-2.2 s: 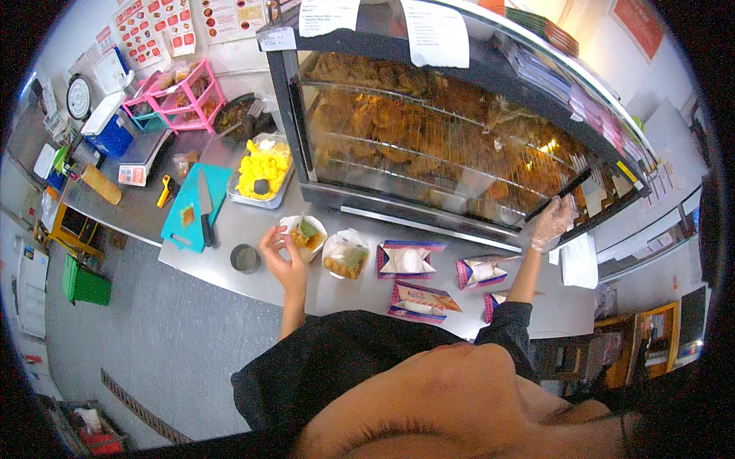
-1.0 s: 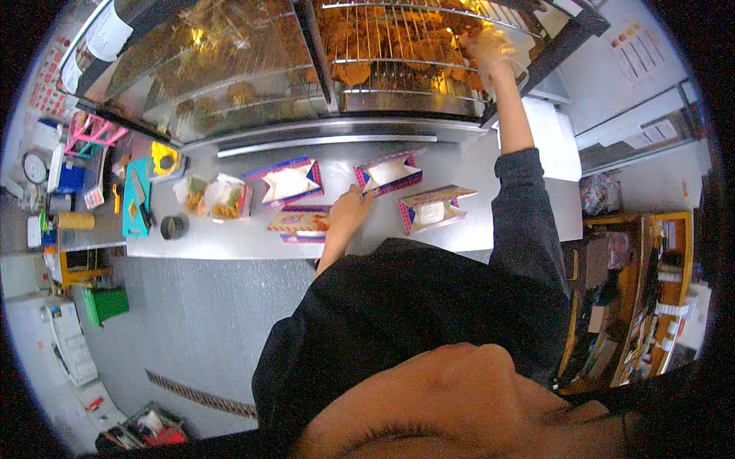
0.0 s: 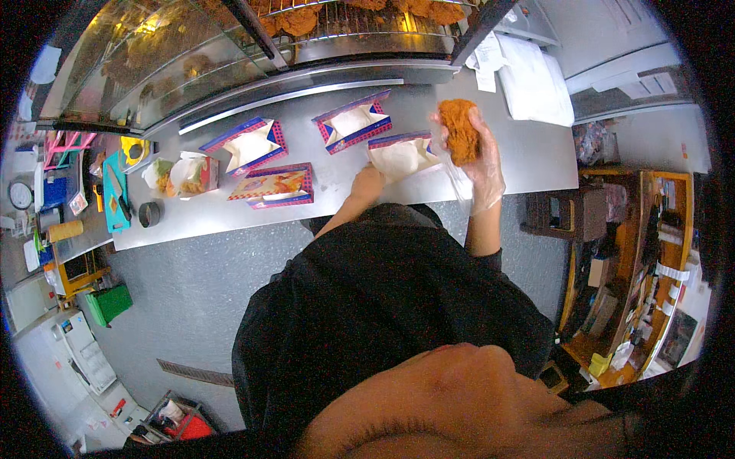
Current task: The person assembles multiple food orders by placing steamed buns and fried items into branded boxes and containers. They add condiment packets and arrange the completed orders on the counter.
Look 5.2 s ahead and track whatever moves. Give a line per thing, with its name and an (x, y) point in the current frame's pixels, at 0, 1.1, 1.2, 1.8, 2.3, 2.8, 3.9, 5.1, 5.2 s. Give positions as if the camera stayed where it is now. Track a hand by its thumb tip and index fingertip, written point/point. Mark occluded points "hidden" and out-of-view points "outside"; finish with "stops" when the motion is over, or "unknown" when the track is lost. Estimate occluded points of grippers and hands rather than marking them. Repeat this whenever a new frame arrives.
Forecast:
fried chicken piece: (459, 131) (418, 151) (419, 159) stops
fried chicken piece: hidden hidden hidden hidden (415, 12) outside outside (92, 194) (90, 195)
left hand: (381, 180)/(375, 173) (379, 179)/(375, 173) (376, 179)/(373, 174) (338, 171)/(340, 168) (333, 147)/(315, 138) (335, 138)/(325, 135) (338, 149)/(314, 135) (140, 239)/(140, 236) (133, 243)/(134, 241)
right hand: (474, 112)/(444, 105) (406, 153)/(420, 143) (414, 136)/(416, 128) outside outside outside outside (80, 185)/(85, 189) (79, 190)/(82, 196)

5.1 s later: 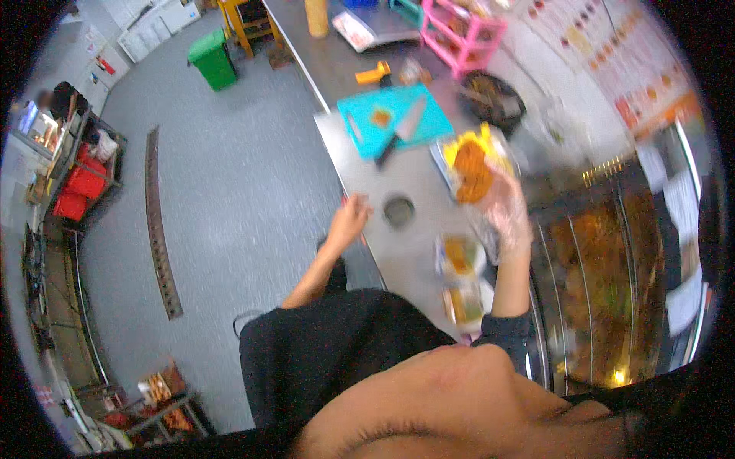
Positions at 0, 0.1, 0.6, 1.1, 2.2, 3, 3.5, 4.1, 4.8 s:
pink and blue meal box: hidden hidden hidden hidden hidden hidden (488, 364) (514, 404) (497, 394)
fried chicken piece: (472, 172) (446, 131) (392, 41) (402, 31) (392, 27) (380, 33) (340, 303) (480, 458) (506, 414)
left hand: (369, 205)/(369, 197) (353, 177)/(351, 171) (280, 109)/(282, 105) (279, 65)/(281, 61) (333, 65)/(347, 52) (303, 128)/(319, 127) (342, 264)/(358, 270) (482, 388)/(475, 382) (470, 381)/(467, 375)
right hand: (494, 159)/(475, 152) (457, 111)/(441, 109) (392, 29)/(390, 34) (398, 21)/(404, 26) (409, 15)/(425, 21) (394, 34)/(392, 34) (348, 324)/(362, 312) (490, 457)/(485, 449) (514, 406)/(504, 403)

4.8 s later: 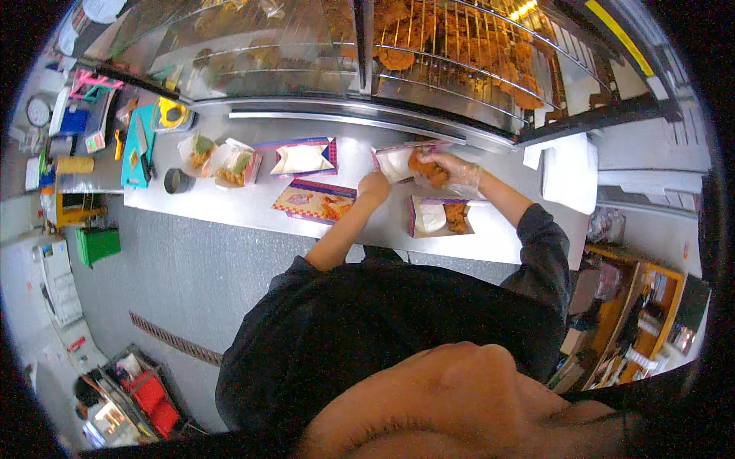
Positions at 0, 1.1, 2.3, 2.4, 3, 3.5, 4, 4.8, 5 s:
pink and blue meal box: (316, 201) (316, 201) (325, 198) (327, 196) (329, 184) (328, 186) (327, 191) (321, 196) (321, 196)
fried chicken piece: hidden hidden hidden hidden (350, 215) (342, 187) (340, 197) stops
fried chicken piece: hidden hidden hidden hidden hidden hidden hidden (462, 124) (372, 152)
left hand: (382, 181)/(377, 179) (335, 182)/(330, 169) (299, 204)/(294, 199) (299, 201)/(295, 195) (296, 200)/(296, 192) (303, 205)/(300, 194) (299, 200)/(285, 188) (291, 160)/(288, 156) (302, 152)/(282, 151)
right hand: (424, 153)/(418, 161) (427, 111)/(437, 106) (509, 89)/(519, 84) (511, 91)/(522, 87) (354, 199)/(348, 190) (335, 180)/(351, 174) (434, 142)/(447, 144) (473, 129)/(471, 118) (381, 153)/(377, 140)

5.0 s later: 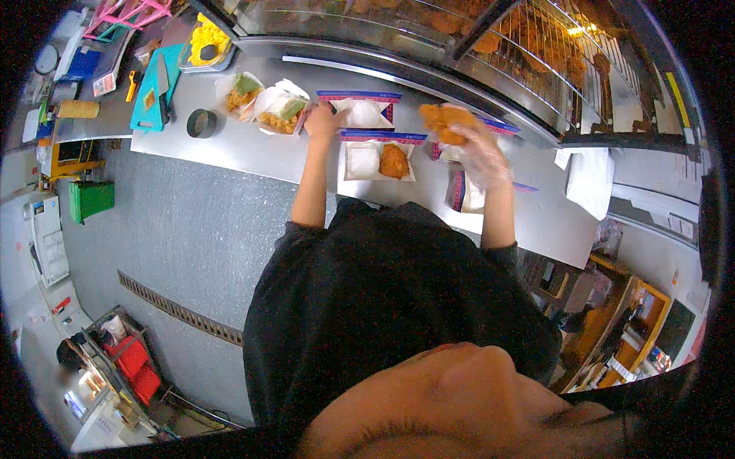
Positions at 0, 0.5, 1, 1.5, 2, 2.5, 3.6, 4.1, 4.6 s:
sliding glass warmer door: (402, 25) (402, 25) (402, 25) (402, 25) (402, 25) (465, 40) (526, 39) stops
pink and blue meal box: (361, 111) (366, 101) (368, 108) (374, 111) (378, 105) stops
fried chicken piece: (448, 123) (376, 100) (351, 118) (353, 120) (360, 110) stops
left hand: (348, 113)/(324, 109) (331, 110)/(328, 110) (336, 112)/(335, 120) (335, 118)/(338, 120) (338, 106)/(340, 111) (307, 108)/(301, 93) (324, 147)/(293, 133) (299, 204)/(274, 197) (305, 189)/(280, 179)
right hand: (457, 125)/(448, 113) (375, 105)/(372, 96) (352, 134)/(352, 110) (360, 132)/(352, 112) (382, 112)/(381, 101) (487, 85)/(486, 70) (511, 162)/(509, 154) (464, 131)/(467, 132) (508, 180)/(508, 179)

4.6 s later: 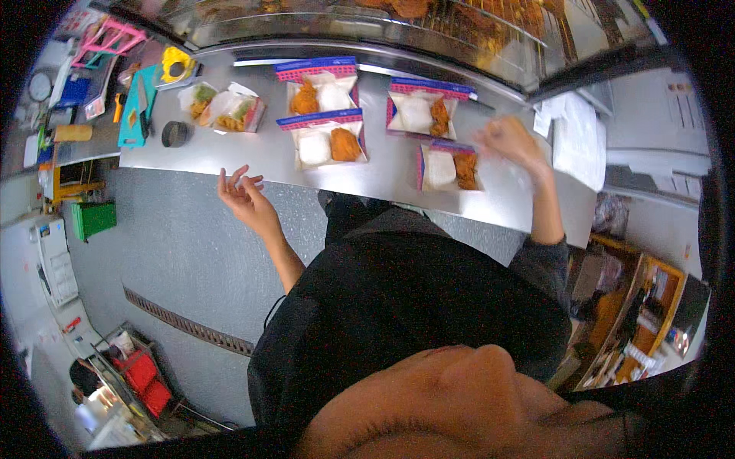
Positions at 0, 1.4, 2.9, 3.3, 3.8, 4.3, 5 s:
paper food tub with green sauce packet: (200, 102) (200, 102) (216, 103) (211, 104) (181, 81) (497, 111) (540, 141)
paper food tub with green sauce packet: (237, 110) (237, 110) (237, 110) (237, 112) (232, 100) (516, 221) (542, 184)
white order receipt: hidden hidden (295, 71) (444, 157) (548, 274) (550, 178) (545, 198)
left hand: (246, 177)/(224, 170) (282, 125)/(245, 121) (241, 117)/(230, 117) (236, 109)/(227, 113) (193, 100)/(183, 94) (472, 152)/(469, 132) (529, 166)/(531, 150)
right hand: (472, 147)/(474, 148) (285, 123)/(285, 102) (266, 84)/(268, 76) (422, 178)/(428, 168) (542, 287)/(546, 281) (557, 191)/(561, 185) (549, 205)/(552, 204)

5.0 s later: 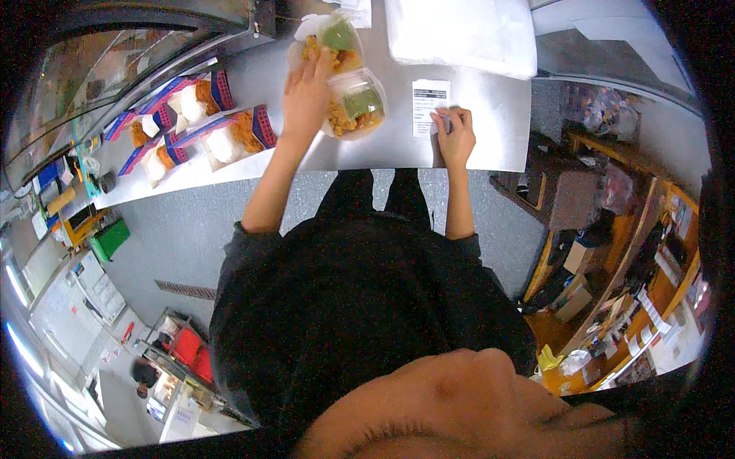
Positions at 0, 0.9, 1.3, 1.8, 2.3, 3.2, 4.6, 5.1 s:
paper food tub with green sauce packet: (353, 104) (347, 105) (347, 105) (347, 105) (347, 105) (347, 105) (356, 123) (359, 123)
white order receipt: (431, 107) (425, 108) (426, 108) (426, 105) (427, 105) outside hidden hidden
left hand: (334, 85)/(328, 64) (415, 150)/(415, 131) (418, 146)/(418, 131) (421, 143)/(418, 131) (421, 139)/(417, 127) (307, 139)/(297, 128) (346, 118)/(327, 106) (351, 120)/(360, 107)
right hand: (435, 116)/(440, 114) (432, 135)/(433, 129) (467, 127)/(471, 119) (438, 134)/(439, 125) (475, 102)/(478, 98) outside (376, 127)/(376, 107) (371, 138)/(377, 114)

